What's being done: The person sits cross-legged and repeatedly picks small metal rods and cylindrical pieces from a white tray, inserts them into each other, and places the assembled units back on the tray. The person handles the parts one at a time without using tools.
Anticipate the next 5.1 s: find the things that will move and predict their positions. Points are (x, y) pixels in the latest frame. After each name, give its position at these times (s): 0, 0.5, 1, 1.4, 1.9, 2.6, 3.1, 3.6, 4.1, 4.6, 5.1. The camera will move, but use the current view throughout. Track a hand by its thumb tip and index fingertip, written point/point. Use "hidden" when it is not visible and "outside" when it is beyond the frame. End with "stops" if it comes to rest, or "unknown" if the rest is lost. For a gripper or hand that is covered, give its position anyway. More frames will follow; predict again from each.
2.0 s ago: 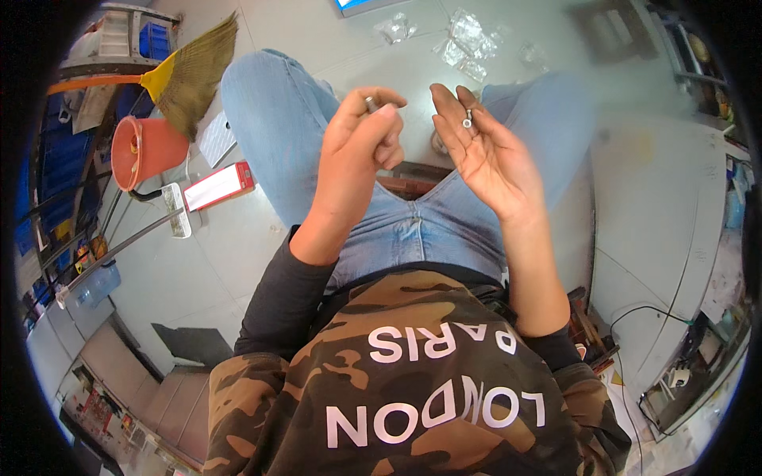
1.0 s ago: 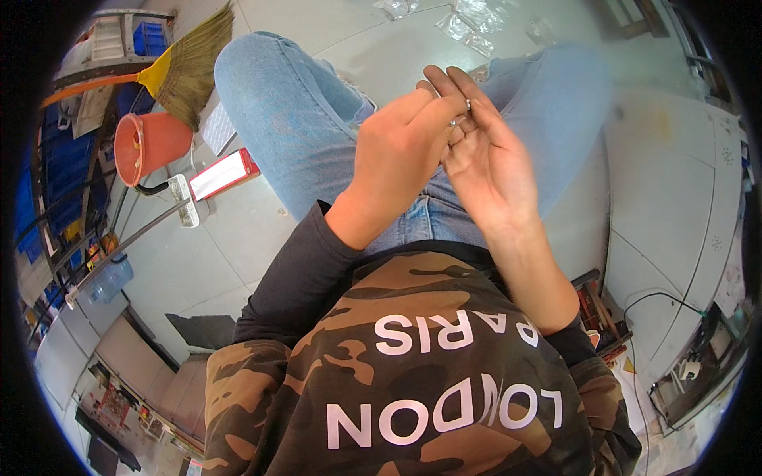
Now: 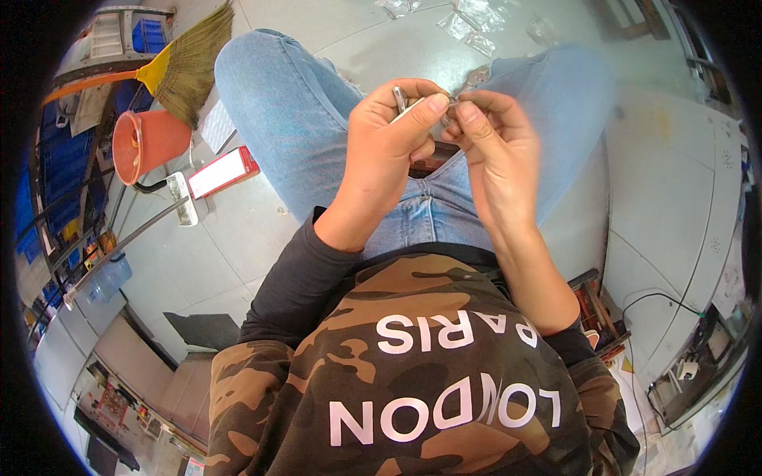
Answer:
silver metal tube: (407, 112) (408, 115) (413, 115) (412, 124) (419, 124) (425, 101) (446, 117) (446, 119) (432, 112) (430, 120) (433, 120)
silver metal tube: (399, 99) (399, 102) (405, 102) (406, 117) (414, 115) (390, 101) (399, 105) (400, 110) (412, 119) hidden hidden
short silver screw: (463, 105) (456, 104) (464, 109) (466, 111) (469, 111) (471, 110) (469, 117) (464, 121) stops
small metal washer: (451, 100) (452, 103) (459, 106) hidden hidden (471, 110) (464, 117) (461, 121) (462, 118) hidden hidden
left hand: (436, 96)/(439, 94) (440, 102)/(441, 95) (445, 111)/(447, 100) (450, 115)/(454, 100) (456, 119)/(459, 102) (422, 101)/(459, 81) (431, 102)/(451, 110) (443, 110)/(446, 107) (452, 126)/(448, 100) (444, 124)/(450, 111) (443, 125)/(449, 112)
right hand: (465, 106)/(462, 94) (459, 112)/(464, 101) (462, 121)/(475, 108) (470, 122)/(477, 104) (482, 115)/(467, 103) (484, 112)/(468, 102) (478, 124)/(473, 106) (471, 130)/(473, 113) (475, 124)/(469, 109) (479, 113)/(458, 118) (468, 115)/(453, 127)

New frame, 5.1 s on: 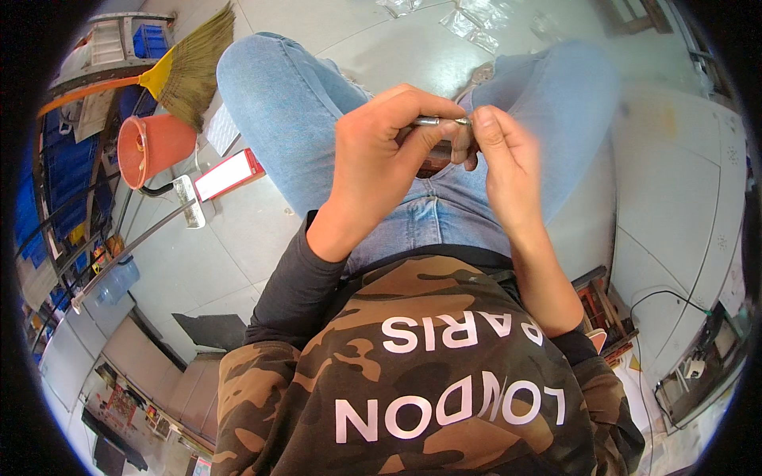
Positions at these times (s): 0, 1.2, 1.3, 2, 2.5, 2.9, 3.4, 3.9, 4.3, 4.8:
silver metal tube: (436, 120) (474, 103) (475, 100) (448, 96) (434, 77) (418, 71) (459, 110) (466, 120) (454, 111) (474, 123)
silver metal tube: hidden (417, 104) (419, 104) (407, 116) (397, 103) (389, 92) (404, 77) (414, 80) (397, 71) (417, 77)
short silver screw: (464, 121) (485, 123) (486, 122) (461, 119) (458, 97) (434, 94) (433, 105) (431, 116) (418, 107) (443, 117)
long thin metal screw: hidden (407, 127) (412, 128) (425, 127) (434, 127) (463, 131) (494, 108) (501, 115) (505, 119) (522, 160)
left hand: (447, 125)/(452, 112) (375, 68)/(447, 78) (377, 70)/(445, 75) (444, 106)/(452, 105) (432, 87)/(455, 83) (424, 89)/(434, 73) (446, 122)/(454, 102) (446, 129)/(456, 110) (443, 121)/(446, 100) (449, 134)/(452, 111)
right hand: (471, 115)/(457, 127) (497, 105)/(472, 134) (500, 104)/(475, 133) (472, 113)/(450, 118) (426, 134)/(439, 118) (472, 146)/(477, 136) (524, 120)/(527, 103) (494, 130)/(502, 116) (518, 132)/(525, 118) (534, 120)/(518, 119)

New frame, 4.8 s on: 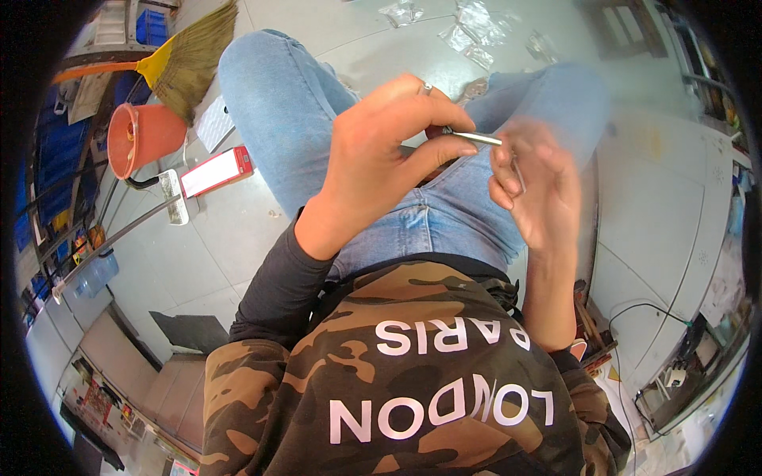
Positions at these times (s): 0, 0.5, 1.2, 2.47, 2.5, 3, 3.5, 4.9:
silver metal tube: (476, 137) (484, 134) (485, 145) (568, 110) (571, 103) (571, 42) (627, 117) (510, 66)
silver metal tube: (426, 89) (417, 82) (424, 93) (486, 66) (490, 62) (525, 52) (513, 59) hidden
short silver screw: (448, 130) (464, 124) (468, 135) hidden hidden hidden hidden hidden
left hand: (451, 146)/(458, 124) (464, 135)/(467, 115) (461, 143)/(459, 132) (475, 56)/(487, 70) (480, 51)/(493, 65) (516, 39)/(526, 46) (520, 31)/(525, 50) (484, 52)/(479, 52)
right hand: (532, 138)/(517, 136) (508, 140)/(495, 139) (502, 143)/(487, 150) (571, 101)/(563, 93) (579, 91)/(568, 83) (580, 53)/(572, 45) (634, 123)/(636, 121) (502, 64)/(506, 64)

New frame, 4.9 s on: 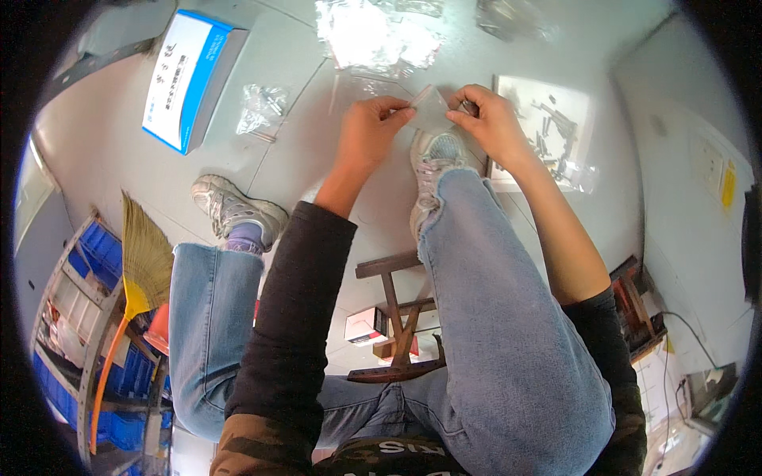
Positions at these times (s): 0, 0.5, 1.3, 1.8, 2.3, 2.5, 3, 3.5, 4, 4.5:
silver metal tube: (467, 107) hidden hidden (481, 139) (447, 123) (450, 124) (451, 124) (451, 113) (450, 102) (450, 90)
silver metal tube: hidden hidden hidden hidden hidden hidden hidden hidden (458, 127) (517, 136)
small clear plastic bag: (430, 107) (418, 130) (461, 131) (482, 122) (453, 118) (456, 119) (457, 118) (439, 89) (444, 76) (444, 76)
left hand: (409, 113)/(402, 108) (410, 163)/(404, 161) (444, 133)/(437, 126) (464, 141)/(459, 123) (436, 130)/(428, 120) (438, 131)/(430, 121) (439, 128)/(430, 119) (428, 86)/(422, 84) (422, 84)/(469, 89) (503, 91)/(539, 107)
right hand: (451, 113)/(458, 103) (424, 157)/(425, 157) (480, 155)/(472, 140) (482, 141)/(495, 119) (508, 162)/(512, 159) (494, 157)/(501, 155) (494, 156)/(503, 145) (497, 156)/(499, 147) (520, 143)/(513, 133) (528, 149)/(523, 140)

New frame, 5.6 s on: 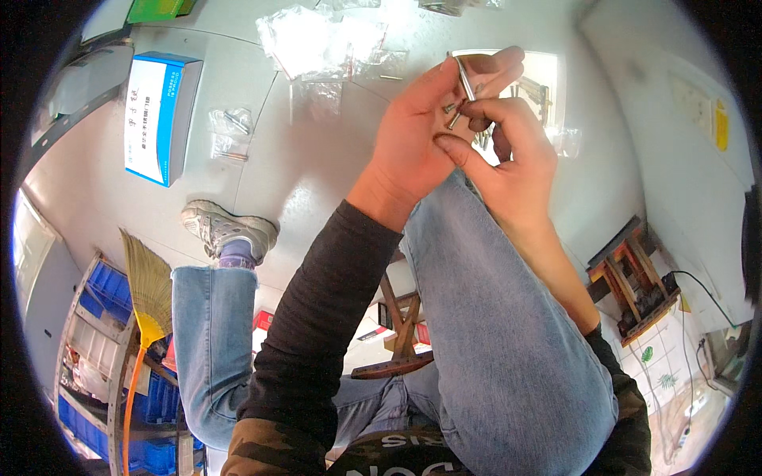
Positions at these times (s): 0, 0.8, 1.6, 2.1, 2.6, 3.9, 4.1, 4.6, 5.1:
silver metal tube: (466, 80) (460, 67) (464, 75) (465, 104) (464, 131) hidden hidden hidden hidden
long thin metal rod: hidden (490, 91) (493, 96) (512, 97) (491, 126) (423, 107) (439, 106) stops
left hand: (446, 57)/(493, 60) (429, 53)/(470, 53) (438, 57)/(477, 68) (454, 89)/(458, 95) (473, 142)/(459, 129) (392, 100)/(389, 99) (385, 98)/(389, 99) (375, 103)/(389, 102) (371, 119)/(386, 116)
right hand: (452, 136)/(467, 108) (513, 122)/(521, 109) (514, 120)/(521, 108) (540, 111)/(541, 103) (515, 117)/(518, 112) (448, 122)/(441, 131) (442, 119)/(436, 128) (470, 149)/(466, 149) (472, 137)/(481, 133)

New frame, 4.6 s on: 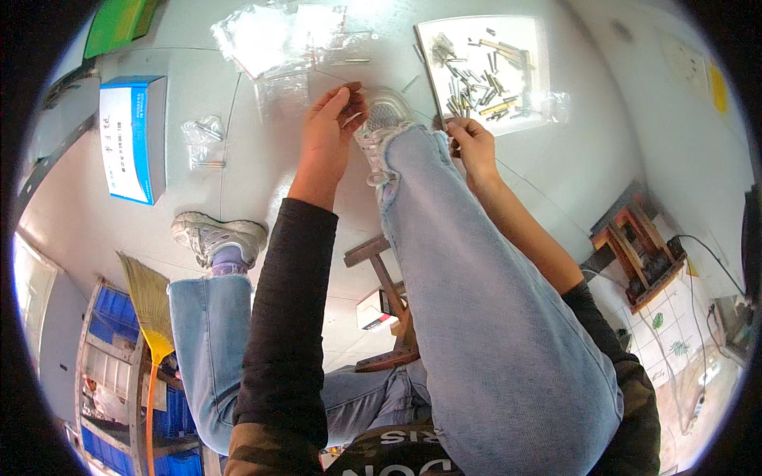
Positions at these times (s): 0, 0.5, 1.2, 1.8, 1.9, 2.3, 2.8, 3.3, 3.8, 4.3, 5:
silver metal tube: hidden hidden hidden (418, 71) (413, 68) (417, 63) hidden hidden hidden (402, 98) (405, 81)
thin silver screw: hidden hidden hidden (441, 96) (465, 98) (447, 78) (442, 101) hidden hidden hidden hidden
left hand: (342, 89)/(357, 86) (339, 106)/(355, 101) (359, 96)/(373, 93) (418, 83)/(425, 77) (399, 68)/(416, 70) (389, 62)/(415, 62) (363, 83)/(359, 88) (376, 77)/(367, 81) (384, 88)/(384, 95) (400, 88)/(401, 90) (402, 83)/(414, 86)
right hand: (452, 124)/(448, 124) (453, 111)/(463, 106) (457, 118)/(464, 113) (444, 106)/(449, 90) (456, 103)/(459, 84) (459, 99)/(459, 80) (432, 102)/(434, 93) (428, 100)/(425, 90) (463, 113)/(469, 108) (455, 103)/(457, 98) (460, 93)/(457, 88)

